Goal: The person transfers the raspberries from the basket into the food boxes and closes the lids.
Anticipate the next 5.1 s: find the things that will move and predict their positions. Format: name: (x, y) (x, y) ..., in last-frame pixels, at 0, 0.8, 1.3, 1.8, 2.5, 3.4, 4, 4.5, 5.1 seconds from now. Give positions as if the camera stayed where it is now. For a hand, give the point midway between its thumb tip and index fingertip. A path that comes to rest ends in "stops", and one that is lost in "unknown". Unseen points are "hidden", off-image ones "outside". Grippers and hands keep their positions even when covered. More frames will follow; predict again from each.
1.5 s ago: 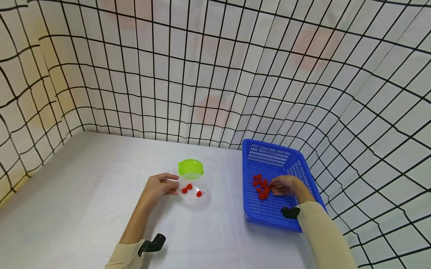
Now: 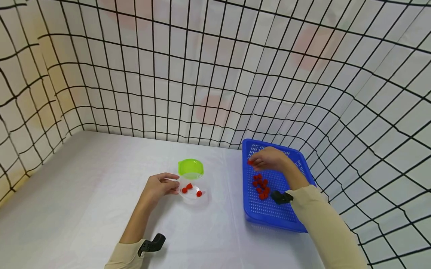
red raspberry: (250, 162) (216, 165) (201, 174) (196, 177) (197, 176) (197, 188) stops
right hand: (253, 161) (218, 164) (204, 173) (200, 175) (200, 175) (202, 174) (205, 167) (221, 157) (249, 158)

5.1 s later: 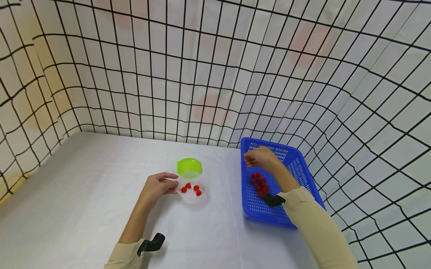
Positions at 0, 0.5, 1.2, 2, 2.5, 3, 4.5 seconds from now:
red raspberry: (266, 188) (266, 188) (266, 188) (266, 188) (265, 188) (266, 187) (221, 162)
right hand: (247, 157) (262, 166) (270, 178) (271, 185) (270, 186) (271, 184) (223, 162)

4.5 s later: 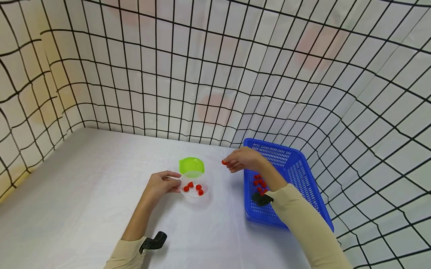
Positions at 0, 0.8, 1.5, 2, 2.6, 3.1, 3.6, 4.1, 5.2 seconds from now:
red raspberry: (224, 162) (201, 172) (199, 173) (199, 175) (196, 184) stops
right hand: (226, 162) (205, 171) (202, 173) (202, 174) (203, 173) (204, 173) (215, 161) (241, 156) (269, 178)

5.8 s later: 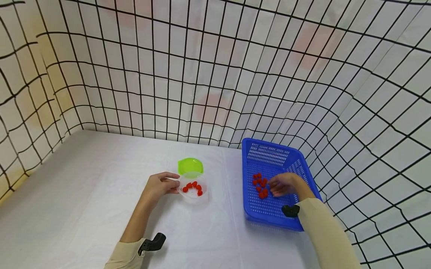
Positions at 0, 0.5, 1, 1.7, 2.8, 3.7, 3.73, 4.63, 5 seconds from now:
red raspberry: (265, 191) (265, 191) (265, 191) (265, 180) (234, 163) (205, 176) (204, 177) (201, 187) (202, 188)
right hand: (271, 185) (269, 188) (268, 189) (268, 178) (237, 161) (208, 173) (207, 174) (202, 185) (202, 186)

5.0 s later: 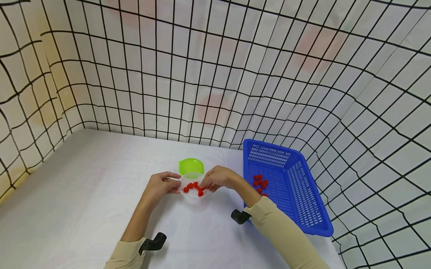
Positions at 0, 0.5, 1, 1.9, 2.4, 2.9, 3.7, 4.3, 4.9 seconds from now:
red raspberry: (203, 188) (203, 188) (199, 192) (194, 200) stops
right hand: (204, 186) (204, 187) (204, 187) (205, 183) (220, 169) (244, 165) (268, 178) (271, 188) (270, 193)

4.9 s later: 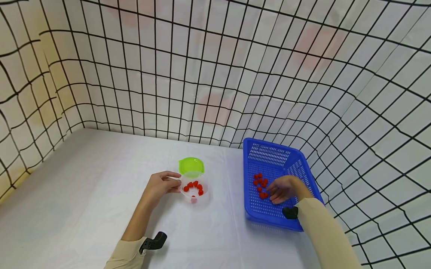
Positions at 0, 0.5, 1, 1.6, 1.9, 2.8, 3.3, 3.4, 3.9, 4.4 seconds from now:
red raspberry: (266, 195) (266, 195) (267, 194) (265, 181) (256, 171) (219, 175) (206, 181) (205, 182) (203, 186) (202, 187)
right hand: (270, 192) (268, 192) (270, 190) (268, 177) (258, 168) (221, 171) (208, 178) (207, 179) (205, 182) (204, 184)

